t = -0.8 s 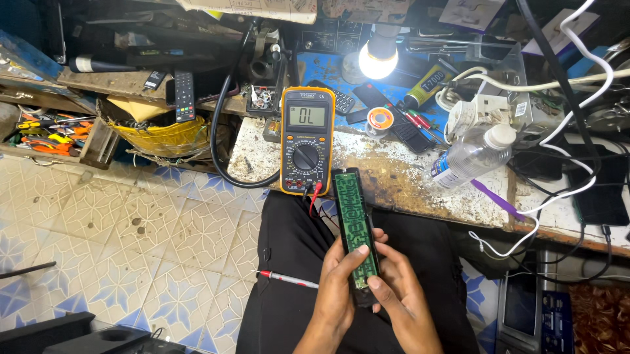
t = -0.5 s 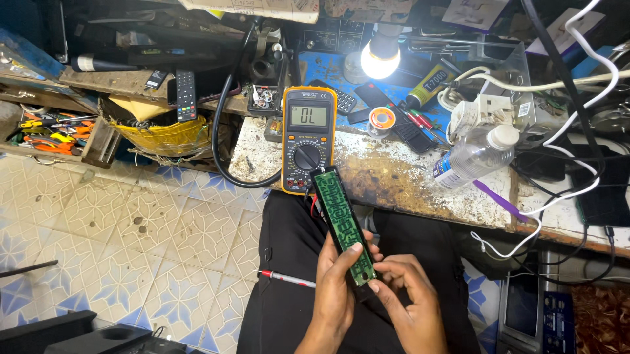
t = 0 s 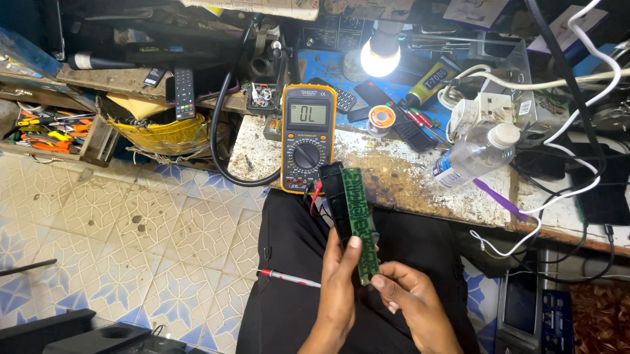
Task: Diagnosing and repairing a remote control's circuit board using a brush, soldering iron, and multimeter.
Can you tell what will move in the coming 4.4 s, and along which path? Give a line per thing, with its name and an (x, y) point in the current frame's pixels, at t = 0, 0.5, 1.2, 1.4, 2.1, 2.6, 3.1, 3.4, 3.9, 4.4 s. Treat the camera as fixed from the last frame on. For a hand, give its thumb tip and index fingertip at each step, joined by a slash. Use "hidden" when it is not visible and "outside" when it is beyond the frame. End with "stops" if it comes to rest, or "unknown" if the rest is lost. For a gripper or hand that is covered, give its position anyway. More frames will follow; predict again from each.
green circuit board with brown back: (360, 225) (359, 225) (355, 225) (355, 226) (352, 224) (353, 226) (354, 226) (353, 226) (371, 234) (385, 239)
black remote control casing: (342, 224) (342, 223) (339, 224) (338, 224) (336, 223) (337, 224) (337, 224) (338, 228) (363, 230) (348, 230)
left hand: (355, 241)/(333, 227) (344, 233)/(344, 222) (341, 231)/(362, 227) (340, 231)/(362, 230) (339, 231)/(362, 229) (338, 232)/(364, 231) (338, 231)/(362, 230) (356, 238)/(363, 228) (388, 256)/(374, 220) (370, 253)/(372, 232)
right hand: (375, 275)/(371, 281) (373, 275)/(371, 284) (370, 278)/(369, 280) (371, 277)/(371, 279) (374, 273)/(370, 283) (374, 273)/(373, 287) (374, 273)/(377, 287) (375, 276)/(379, 288) (363, 290)/(371, 262) (379, 282)/(377, 276)

